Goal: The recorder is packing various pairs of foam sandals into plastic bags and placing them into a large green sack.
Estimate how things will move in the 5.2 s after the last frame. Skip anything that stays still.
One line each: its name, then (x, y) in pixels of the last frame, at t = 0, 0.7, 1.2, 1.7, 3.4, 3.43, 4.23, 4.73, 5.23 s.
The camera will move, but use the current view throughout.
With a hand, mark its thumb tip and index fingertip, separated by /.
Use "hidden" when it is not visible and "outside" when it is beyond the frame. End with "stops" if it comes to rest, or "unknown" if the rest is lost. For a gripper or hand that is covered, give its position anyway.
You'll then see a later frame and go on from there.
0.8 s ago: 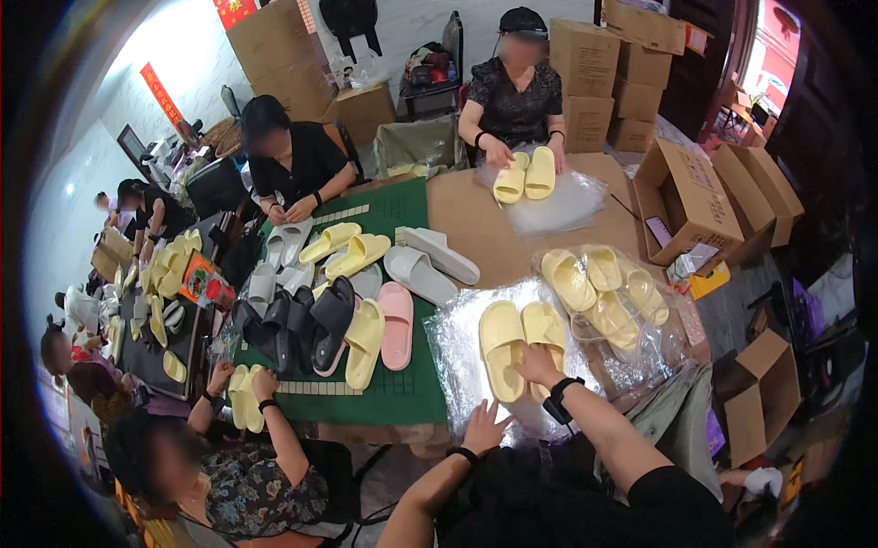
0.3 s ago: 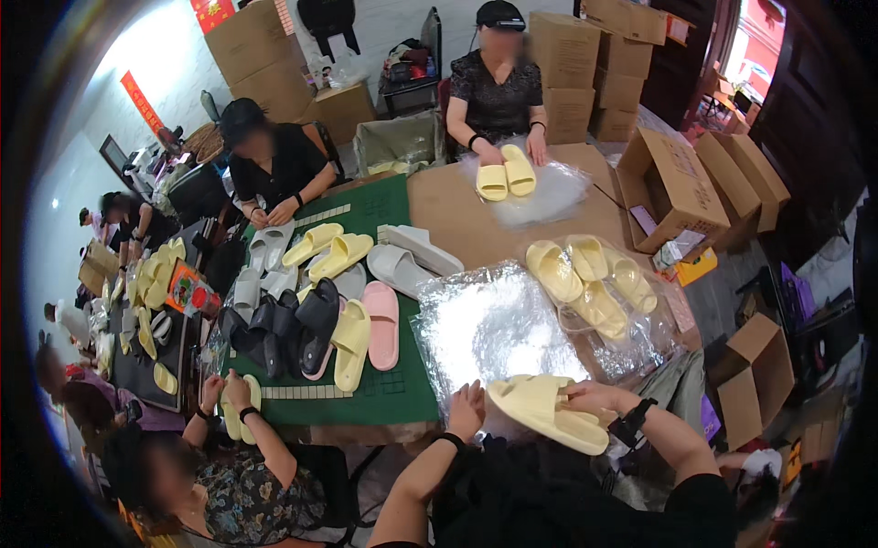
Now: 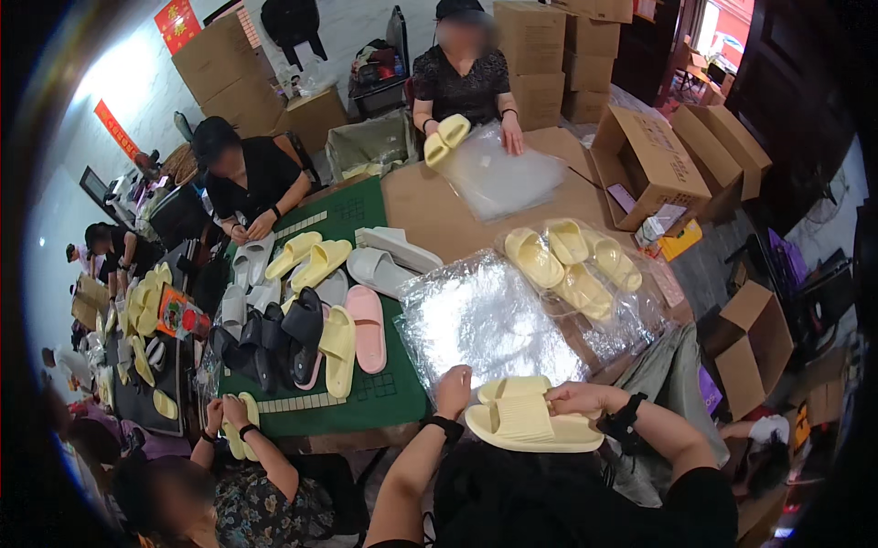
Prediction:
pair of yellow foam sandals: (532, 415) (541, 379) (531, 371) (497, 340) (546, 382) (552, 379) (502, 332) (446, 315) (442, 316)
clear plastic bag: (483, 329) (476, 331) (481, 333) (473, 339) (538, 394) (547, 391) (534, 347) (476, 318) (476, 313)
pair of black foam sandals: (300, 336) (300, 336) (300, 336) (300, 336) (347, 317) (354, 319) (494, 353) stops
left hand: (469, 372)/(469, 371) (470, 370)/(470, 358) (484, 374)/(486, 355) (517, 399)/(530, 382) (351, 316)/(350, 307) (360, 316)/(360, 303) (470, 360)/(504, 362) (427, 352)/(446, 359) (436, 366)/(442, 362)
right hand: (553, 415)/(537, 408) (541, 384)/(542, 382) (527, 390)/(530, 380) (503, 375)/(505, 359) (624, 375)/(594, 384) (632, 376)/(601, 384) (510, 403)/(489, 383) (567, 286)/(575, 274) (592, 284)/(627, 262)

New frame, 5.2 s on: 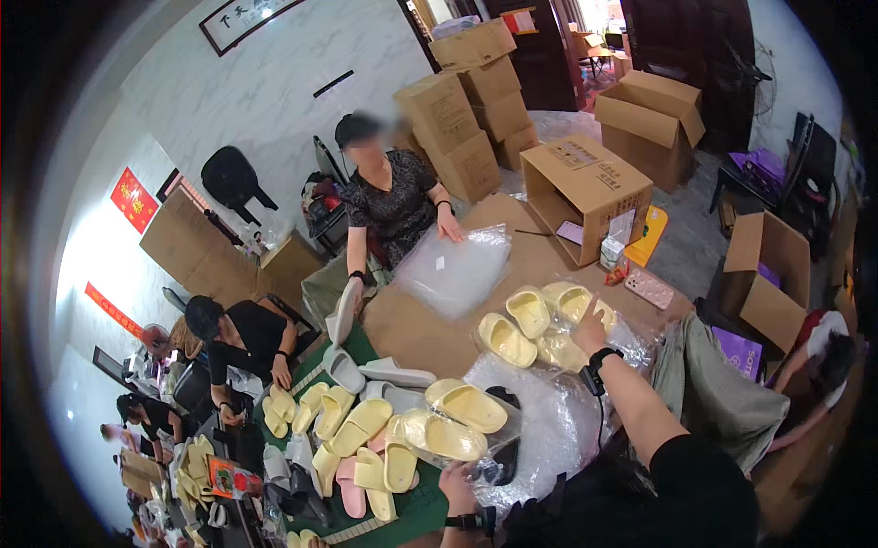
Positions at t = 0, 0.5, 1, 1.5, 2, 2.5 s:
pair of yellow foam sandals: (450, 421) (453, 416) (450, 418) (452, 425) (451, 426) (443, 398)
clear plastic bag: (456, 423) (458, 419) (454, 422) (456, 428) (453, 430) (446, 400)
bunch of bagged yellow sandals: (545, 325) (503, 308) (480, 387) (481, 395) (479, 395) (468, 358)
bagged pair of gray sandals: hidden (576, 328) (576, 328) (578, 330) (472, 356) (514, 361)
left hand: (462, 464)/(466, 459) (448, 436)/(454, 428) (481, 427)/(473, 424) (486, 435)/(480, 426) (491, 425)/(485, 416) (497, 392)/(505, 384)
right hand: (574, 332)/(599, 294) (486, 351)/(479, 343) (520, 438)/(503, 422) (625, 329)/(631, 325) (520, 445)/(505, 421) (509, 395)/(496, 384)

